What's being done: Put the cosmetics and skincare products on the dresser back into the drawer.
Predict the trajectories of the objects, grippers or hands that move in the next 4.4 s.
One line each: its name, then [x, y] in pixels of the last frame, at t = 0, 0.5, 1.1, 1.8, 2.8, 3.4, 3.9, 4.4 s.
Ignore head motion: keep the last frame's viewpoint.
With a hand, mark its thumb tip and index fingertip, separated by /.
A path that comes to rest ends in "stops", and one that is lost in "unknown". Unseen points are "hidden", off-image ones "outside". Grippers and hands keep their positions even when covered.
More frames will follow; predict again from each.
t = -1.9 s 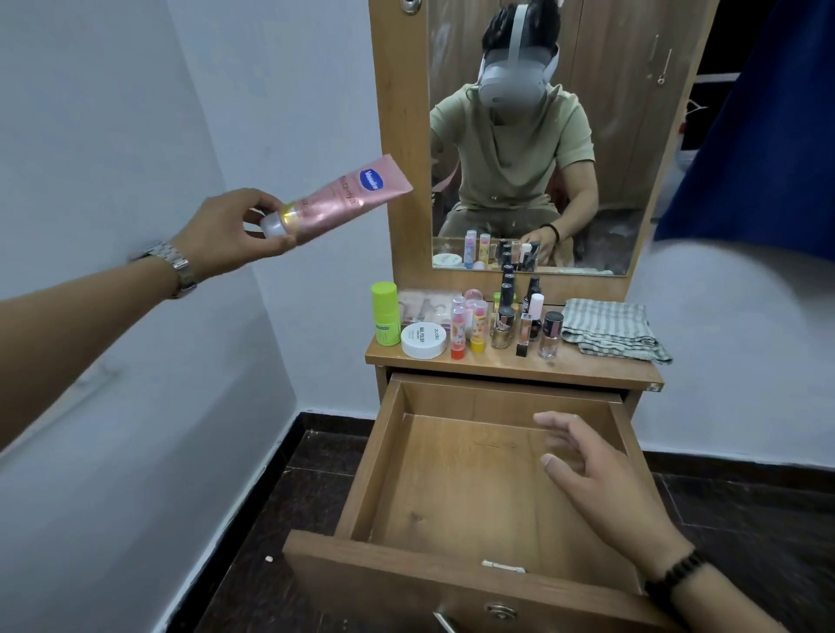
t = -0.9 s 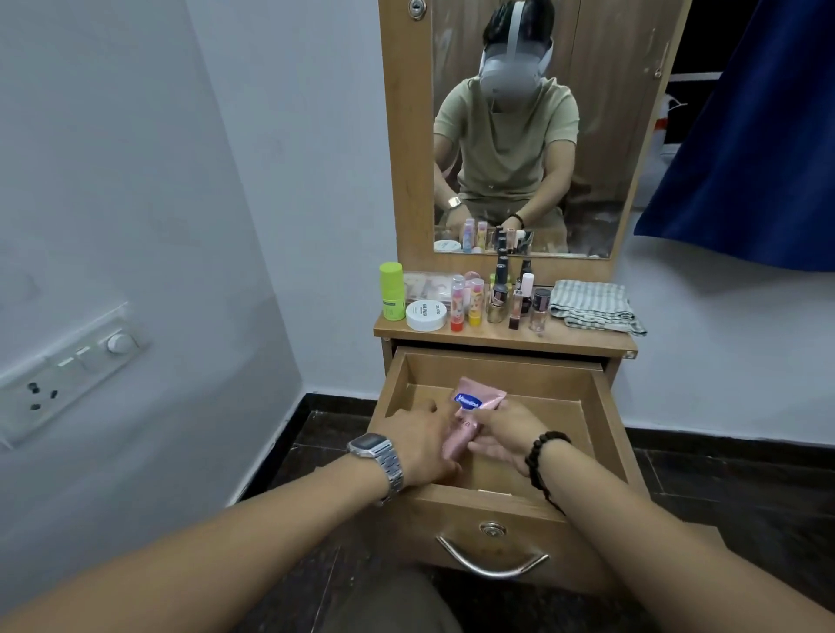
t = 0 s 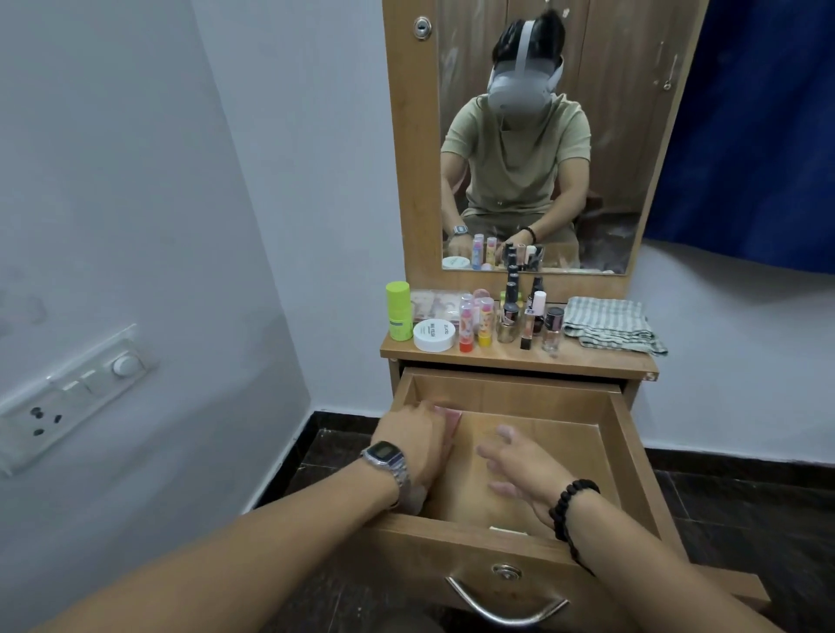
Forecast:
pink Vaseline lotion tube: [444, 431] [423, 452] stops
clear plastic box: [436, 305] [436, 305] [433, 304] [416, 305] [410, 374] [574, 454] [594, 452] [594, 448]
left hand: [456, 425]/[442, 413] [361, 310]/[375, 323] [394, 293]/[395, 294] [385, 305]/[381, 304] [371, 367]/[366, 354] [526, 458]/[524, 434] [556, 483]/[531, 450] [541, 444]/[532, 415]
right hand: [472, 447]/[493, 425] [461, 351]/[461, 316] [461, 281]/[462, 287] [436, 281]/[437, 282] [481, 434]/[465, 370] [570, 491]/[552, 459] [576, 497]/[558, 471] [579, 474]/[568, 459]

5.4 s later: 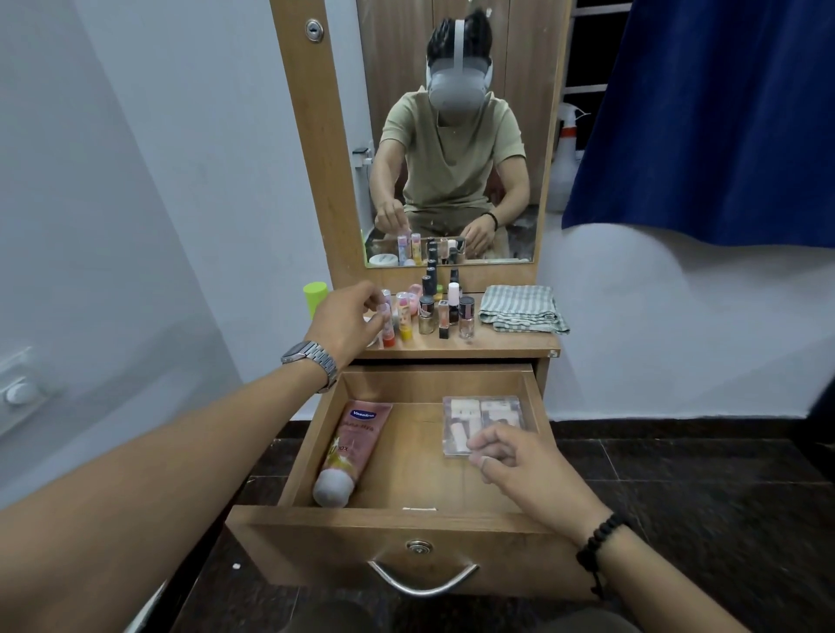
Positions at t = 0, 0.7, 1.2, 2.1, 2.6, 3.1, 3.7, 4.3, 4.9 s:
lip balm with red base: [388, 325] [486, 434] [522, 458] stops
lip balm with yellow base: [406, 322] [406, 322] [406, 322] [406, 322] [406, 320] [486, 431] [500, 455] stops
lip balm with blue base: [385, 306] [385, 306] [385, 306] [385, 306] [394, 327] [468, 441] [485, 466] [481, 464] [472, 460]
left hand: [385, 308]/[380, 305] [483, 419]/[484, 412] [526, 442]/[523, 439] [392, 303]/[409, 276] [403, 308]/[407, 296] [487, 422]/[489, 409] [503, 443]/[505, 424] [492, 440]/[496, 421] [478, 446]/[486, 427]
right hand: [475, 453]/[467, 448] [524, 398]/[515, 391] [540, 394]/[531, 385] [540, 391]/[532, 380] [538, 397]/[530, 387] [545, 388]/[535, 380] [547, 389]/[536, 380] [544, 396]/[533, 381] [537, 402]/[527, 387]

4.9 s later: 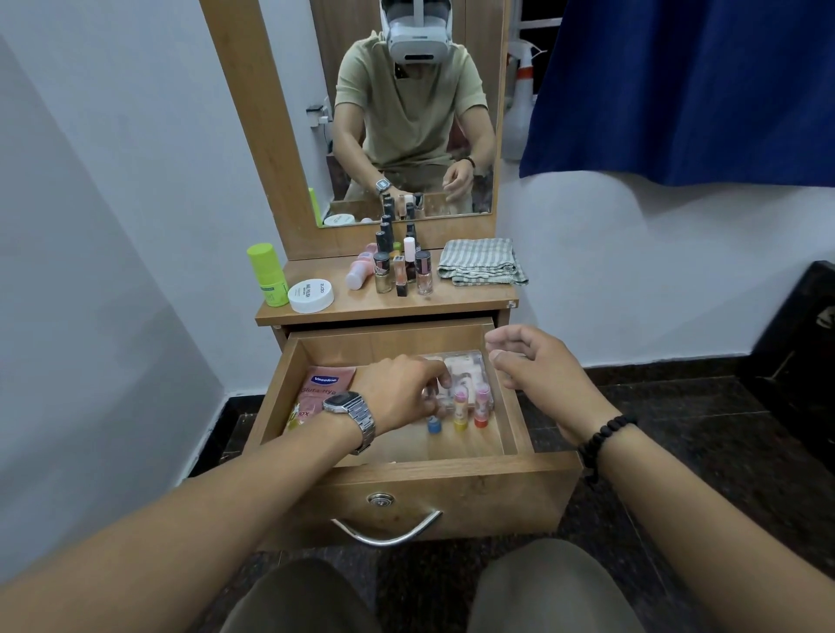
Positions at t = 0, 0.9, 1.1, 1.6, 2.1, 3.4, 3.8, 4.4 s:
pink glitter nail polish with wide dark cap: [424, 271] [424, 271] [421, 274] [427, 259] [386, 356] [369, 355] stops
gold glitter nail polish with wide dark cap: [384, 273] [384, 273] [384, 273] [384, 273] [384, 273] [377, 273] [375, 274] [354, 364]
left hand: [439, 400]/[447, 382] [323, 410]/[331, 416] [323, 405]/[329, 413] [315, 401]/[321, 411] [319, 407]/[323, 419] stops
right hand: [493, 352]/[484, 337] [439, 272]/[417, 257] [434, 262]/[405, 244] [426, 267]/[419, 258] [395, 350]/[386, 346] [379, 251]/[381, 254] [377, 256]/[375, 255] [361, 349]/[355, 340]

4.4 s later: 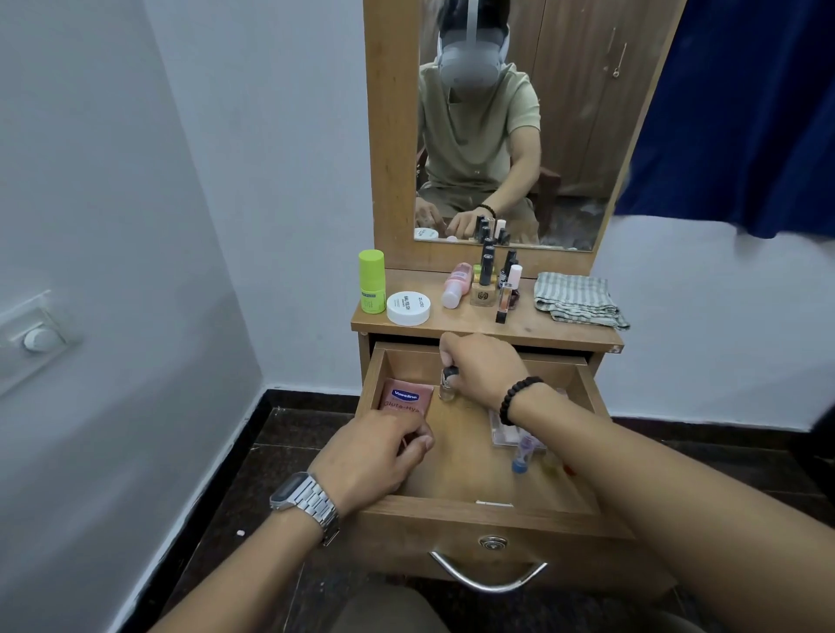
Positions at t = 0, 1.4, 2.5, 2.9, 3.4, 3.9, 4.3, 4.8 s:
dark nail polish with white cap: [514, 283] [514, 283] [580, 288] [489, 400] stops
slim lipstick with black base: [504, 304] [504, 304] [504, 304] [504, 304] [504, 304] [504, 306] [505, 307] [452, 384]
right hand: [456, 371]/[451, 361] [541, 238]/[521, 235] [591, 279]/[584, 276] [506, 386]/[488, 389] [495, 387]/[480, 388] [501, 311]/[486, 299] [515, 295]/[498, 296] [456, 375]/[441, 362]

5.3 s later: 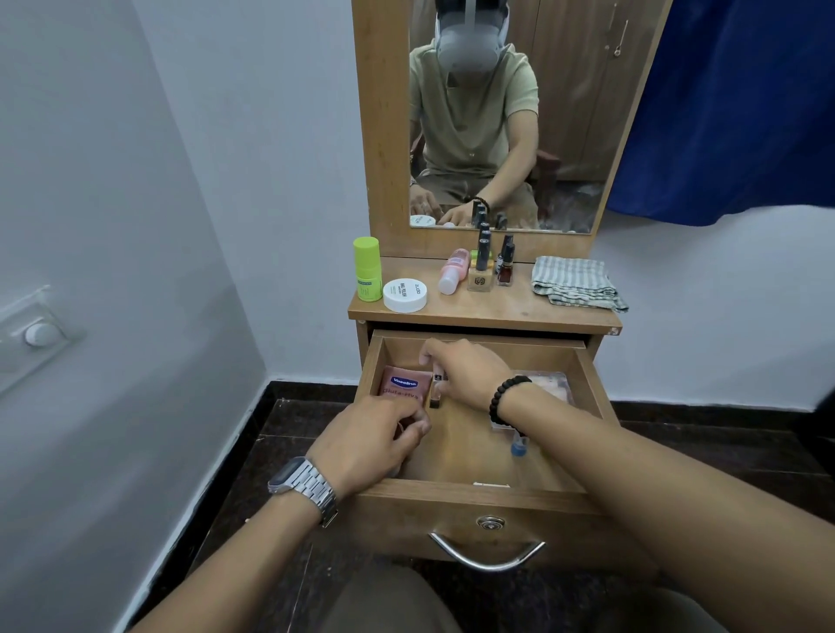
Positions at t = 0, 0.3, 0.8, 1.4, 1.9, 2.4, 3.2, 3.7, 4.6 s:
dark red nail polish with black cap: [505, 268] [505, 268] [505, 268] [505, 268] [510, 267] [515, 270] [457, 394] stops
left hand: [426, 420]/[428, 426] [427, 420]/[427, 427] [427, 421]/[426, 429] [461, 350]/[469, 351] [517, 236]/[522, 234] [517, 253]/[519, 245] [464, 386]/[465, 376] [483, 361]/[483, 342] [506, 240]/[511, 236]
right hand: [434, 386]/[426, 362] [433, 387]/[421, 361] [439, 385]/[431, 360] [511, 378]/[499, 362] [575, 390]/[561, 370] [589, 386]/[575, 369] [584, 383]/[574, 364] [585, 386]/[574, 366] [586, 394]/[578, 374]

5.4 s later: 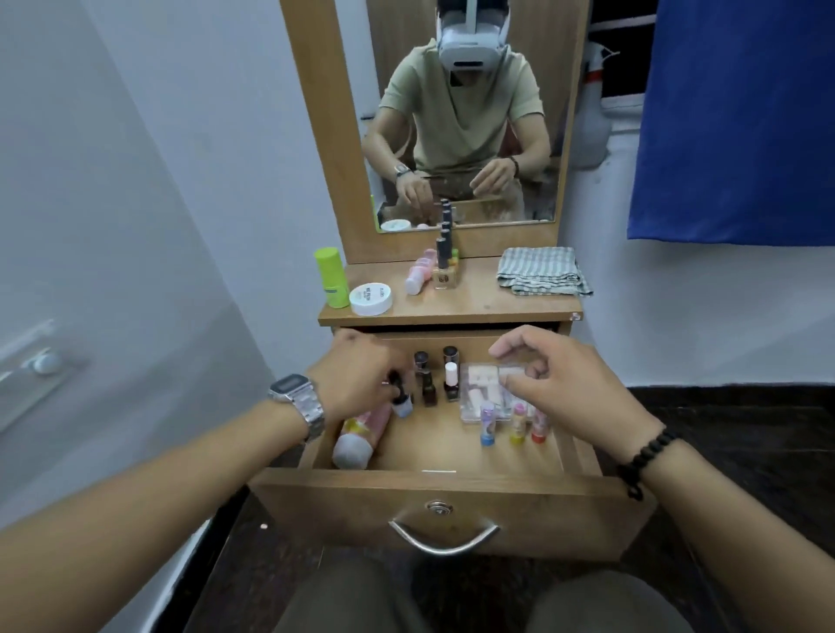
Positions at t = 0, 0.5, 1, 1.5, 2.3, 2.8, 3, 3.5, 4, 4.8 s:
pale lavender nail polish with black cap: [399, 395] [399, 414] stops
square beige nail polish with black cap: [444, 270] [444, 270] [444, 270] [445, 271] [436, 376] [426, 403] stops
left hand: [396, 383]/[409, 378] [396, 399]/[407, 391] [430, 326]/[428, 328] [443, 242]/[449, 233] [439, 354]/[446, 336] [431, 391]/[438, 371] [432, 394]/[437, 375] [389, 431]/[392, 422] [380, 433]/[383, 437] [375, 433]/[377, 438]
right hand: [510, 374]/[493, 357] [506, 384]/[491, 367] [504, 390]/[489, 374] [521, 391]/[504, 374] [519, 387]/[502, 371] [518, 387]/[505, 371] [518, 389]/[505, 373] [507, 388]/[490, 370] [457, 233]/[427, 223] [455, 238]/[443, 233]

